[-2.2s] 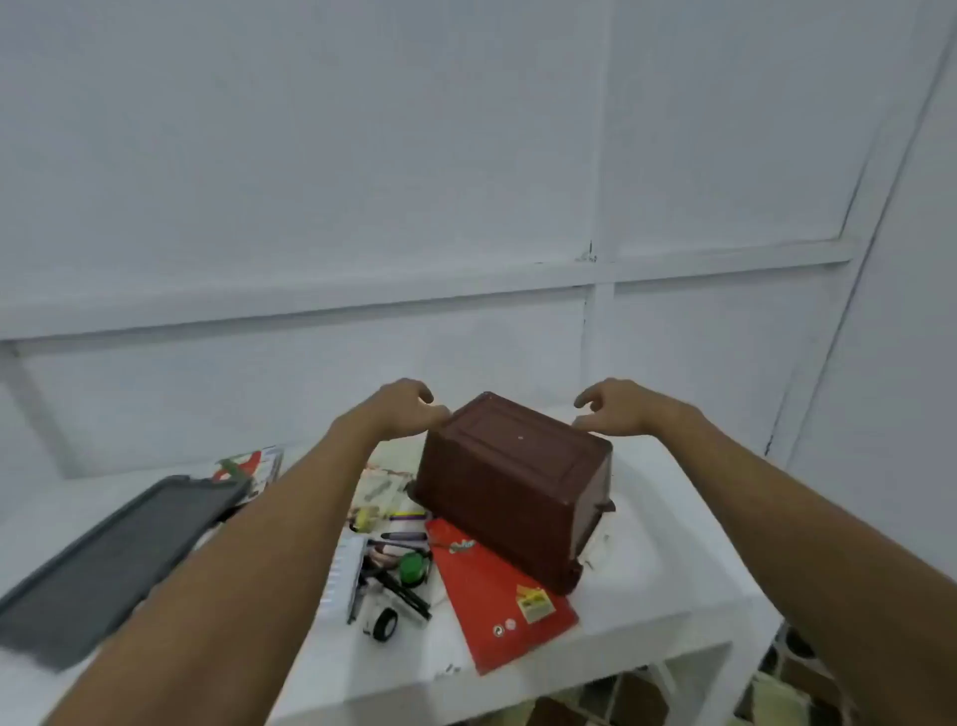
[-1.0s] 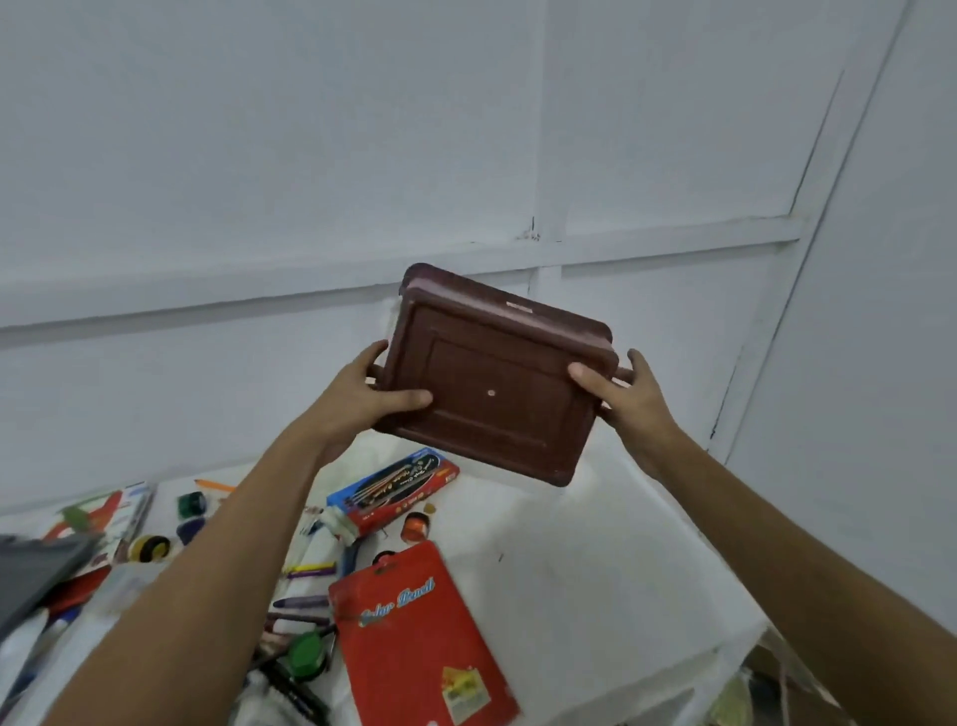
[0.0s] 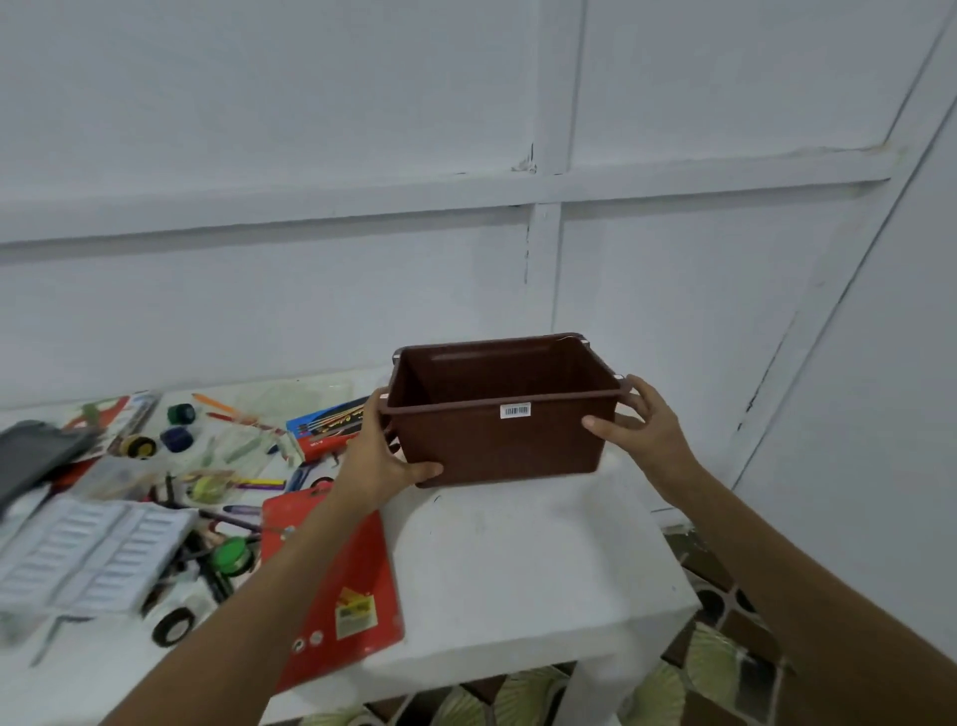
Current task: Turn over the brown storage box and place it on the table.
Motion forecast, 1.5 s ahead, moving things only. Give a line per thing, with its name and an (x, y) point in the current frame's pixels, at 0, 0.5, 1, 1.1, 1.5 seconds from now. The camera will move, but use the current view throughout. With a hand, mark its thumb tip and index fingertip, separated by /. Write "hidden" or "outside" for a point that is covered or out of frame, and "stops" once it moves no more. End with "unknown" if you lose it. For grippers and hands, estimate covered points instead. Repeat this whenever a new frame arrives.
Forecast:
brown storage box: (502, 410) (506, 402) (501, 397) (493, 398) (478, 391)
left hand: (445, 474)/(401, 392) (451, 448)/(406, 395) (433, 431)/(389, 387) (420, 430)/(378, 383) (118, 446)/(102, 438)
right hand: (585, 426)/(618, 385) (579, 426)/(617, 379) (561, 415)/(604, 359) (532, 409)/(572, 346) (231, 442)/(235, 422)

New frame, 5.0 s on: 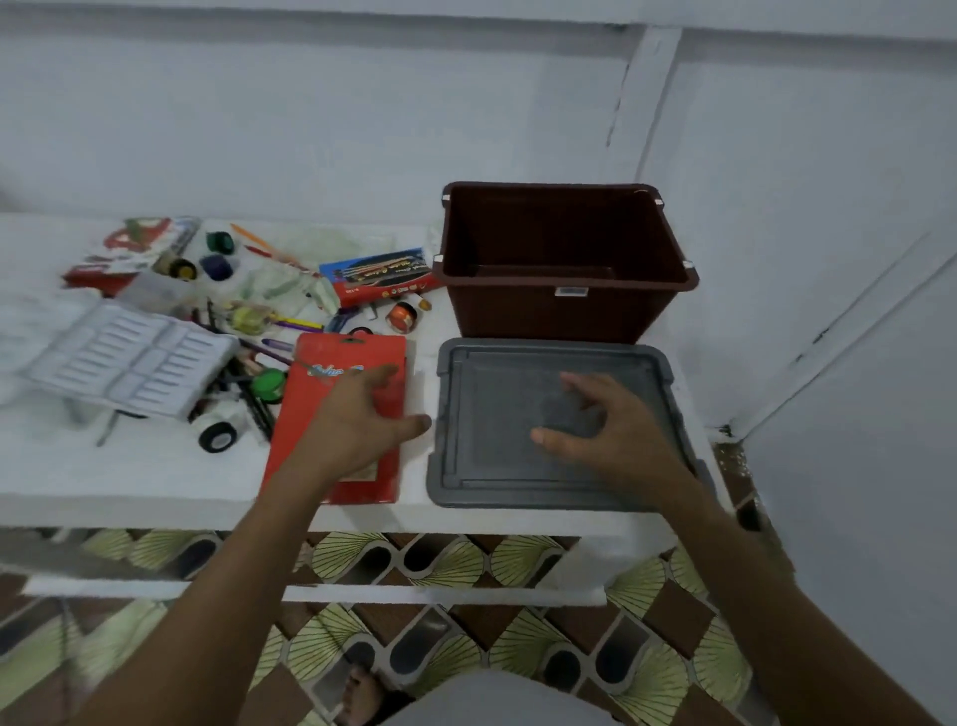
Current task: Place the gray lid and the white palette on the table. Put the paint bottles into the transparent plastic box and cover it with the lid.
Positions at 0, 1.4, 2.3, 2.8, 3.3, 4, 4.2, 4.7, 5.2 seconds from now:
white paint palette: (33, 326) (5, 334) (470, 269) (548, 410) (553, 405) stops
white ribbed plastic tray: (132, 359) (132, 359) (132, 359) (132, 359) (132, 359) (132, 359) (147, 362) (23, 296) outside
left hand: (433, 420)/(397, 369) outside (344, 309)/(346, 236) (477, 427)/(473, 379) (499, 430)/(483, 408) (160, 327)/(141, 304) (124, 362)/(83, 326) outside (13, 343)/outside
right hand: (536, 437)/(557, 376) (27, 295)/(53, 269) (523, 313)/(552, 231) (592, 471)/(614, 383) (602, 460)/(630, 384) (254, 340)/(264, 300) (207, 341)/(225, 316) (141, 337)/(178, 332) (77, 381)/(104, 357)

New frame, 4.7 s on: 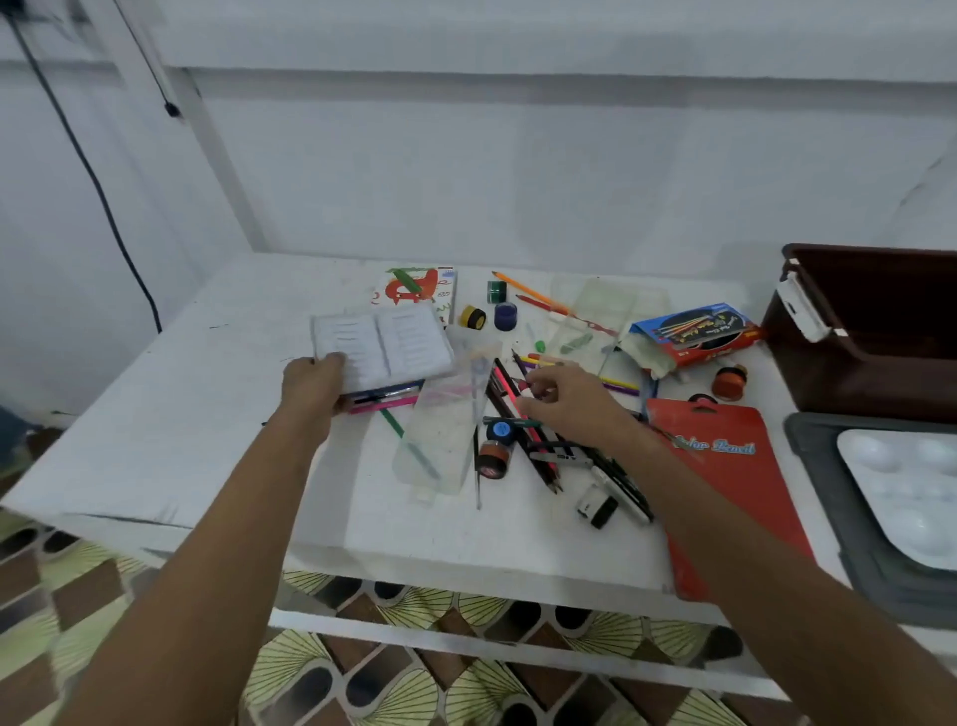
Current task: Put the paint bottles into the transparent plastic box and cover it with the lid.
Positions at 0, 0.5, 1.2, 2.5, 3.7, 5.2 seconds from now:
white ribbed plastic tray: (383, 347) (370, 356) (359, 356) stops
transparent plastic box: (443, 427) (443, 427) (420, 344) (363, 526) (385, 505) (385, 505)
blue paint bottle: (501, 431) (501, 431) (501, 431) (501, 431) (498, 424) (318, 453)
brown paint bottle: (492, 460) (492, 460) (492, 460) (492, 460) (515, 447) (354, 464)
left hand: (344, 359)/(343, 361) (394, 398)/(349, 365) (385, 356)/(393, 362) (320, 547)/(285, 463) (495, 448)/(515, 414) (323, 468)/(320, 445)
right hand: (517, 398)/(530, 391) (457, 441)/(469, 415) (468, 361)/(485, 328) (452, 573)/(482, 486) (511, 464)/(506, 427) (350, 455)/(358, 449)

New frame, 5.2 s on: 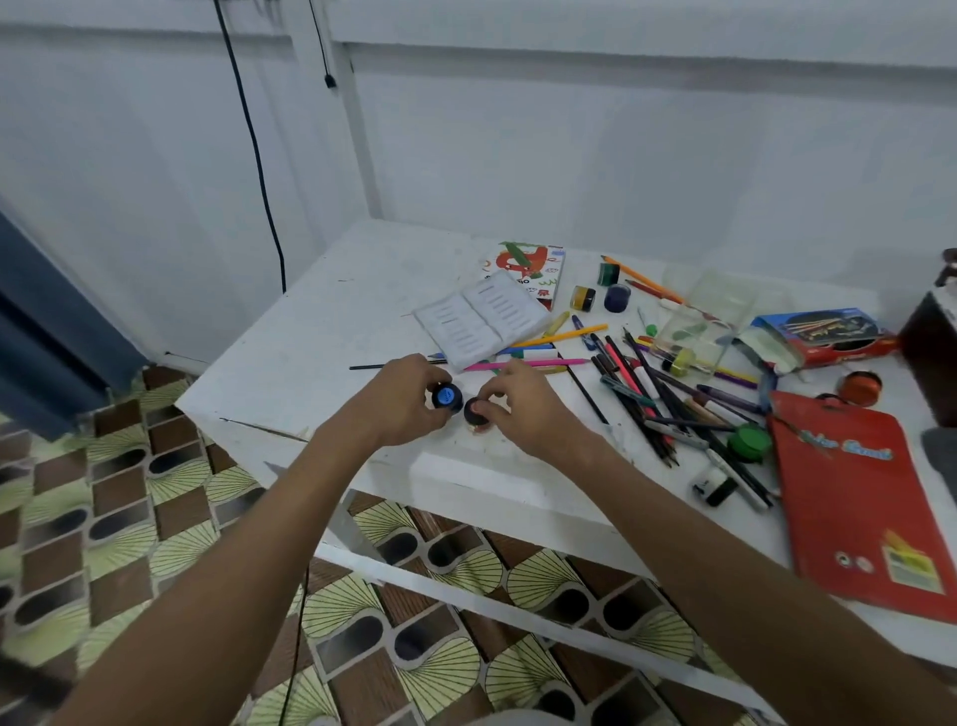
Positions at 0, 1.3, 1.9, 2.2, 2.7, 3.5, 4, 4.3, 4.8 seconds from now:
white paint bottle: (713, 485) (718, 479) (666, 399) (525, 378) (437, 409) (442, 424) hidden hidden hidden
light green paint bottle: (749, 443) (753, 441) (717, 407) (568, 405) (474, 423) (467, 434) stops
left hand: (451, 410)/(446, 390) (714, 492)/(729, 443) (683, 419)/(692, 373) (534, 396)/(530, 372) (445, 426)/(439, 396) (455, 418)/(448, 398) (578, 301)/(578, 277) (579, 298)/(595, 274) (591, 302)/(585, 301)
right hand: (475, 402)/(478, 400) (771, 458)/(771, 421) (716, 426)/(710, 389) (573, 426)/(571, 390) (476, 448)/(480, 416) (477, 432)/(484, 402) (630, 301)/(631, 289) (617, 291)/(619, 273) (613, 307)/(619, 303)

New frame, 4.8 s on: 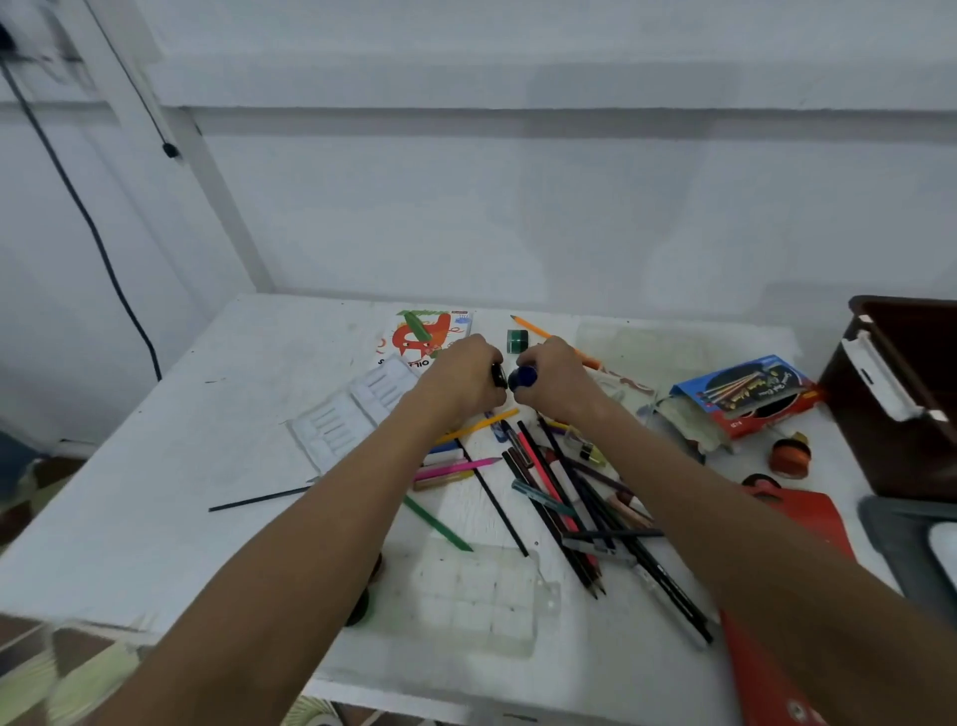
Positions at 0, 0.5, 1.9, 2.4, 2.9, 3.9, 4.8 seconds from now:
golden yellow paint bottle: (496, 376) (395, 491) (392, 558) stops
dark violet paint bottle: (522, 377) (452, 492) (432, 568) (431, 570) (432, 569) stops
left hand: (494, 388)/(487, 389) (408, 521)/(409, 474) (397, 586)/(405, 538) (404, 580)/(399, 557) (399, 582)/(395, 565) (478, 477)/(480, 458) (586, 430)/(596, 428)
right hand: (520, 390)/(527, 384) (447, 516)/(447, 475) (430, 588)/(425, 546) (426, 590)/(421, 553) (429, 581)/(412, 548) (583, 477)/(592, 452) (651, 462)/(662, 425)

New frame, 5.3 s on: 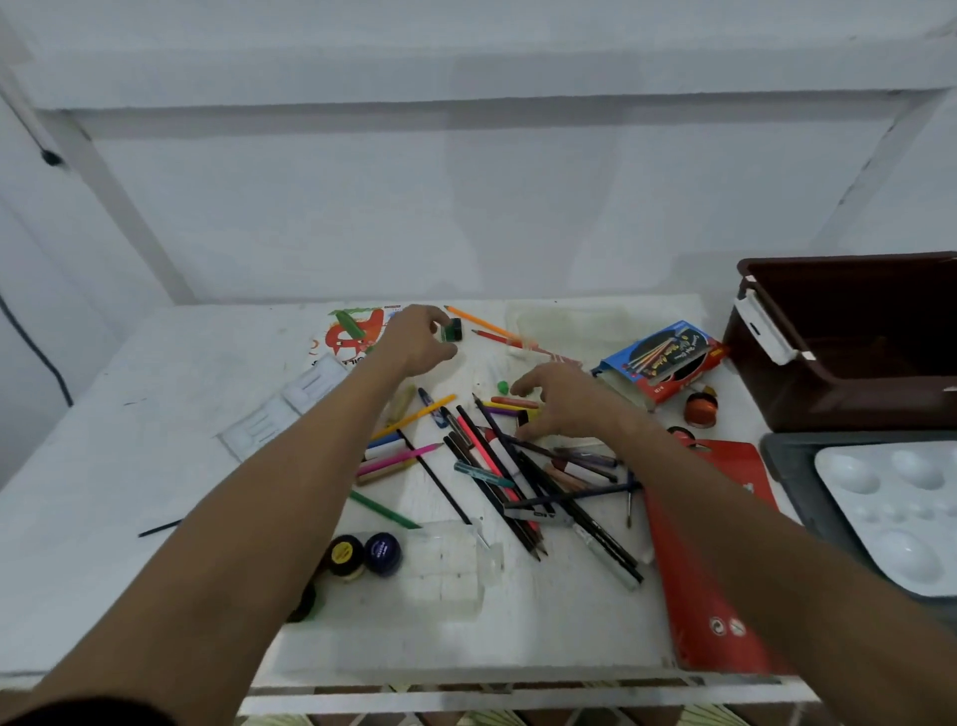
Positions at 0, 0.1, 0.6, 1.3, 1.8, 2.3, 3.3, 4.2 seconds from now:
dark green paint bottle: (450, 329) (450, 328) (450, 338) (335, 532) (328, 595) (331, 603) (351, 606) (351, 606)
lemon yellow paint bottle: (529, 415) (530, 417) (519, 414) (393, 558) (374, 591) (374, 592) (375, 594) hidden
orange paint bottle: (700, 407) (700, 407) (700, 407) (700, 407) (700, 407) (700, 407) (701, 405) (631, 405)
red paint bottle: (680, 436) (680, 436) (680, 436) (680, 436) (680, 436) (680, 436) hidden (585, 390)
left hand: (455, 344)/(447, 318) (455, 340)/(447, 306) (444, 343)/(443, 331) (359, 552)/(346, 518) (347, 612)/(341, 570) (352, 607)/(340, 553) (701, 424)/(665, 408) (605, 402)/(579, 392)
right hand: (514, 431)/(511, 385) (517, 435)/(512, 395) (503, 427)/(506, 402) (386, 580)/(380, 537) (365, 613)/(357, 566) (374, 614)/(371, 574) (709, 409)/(711, 405) (637, 423)/(644, 419)

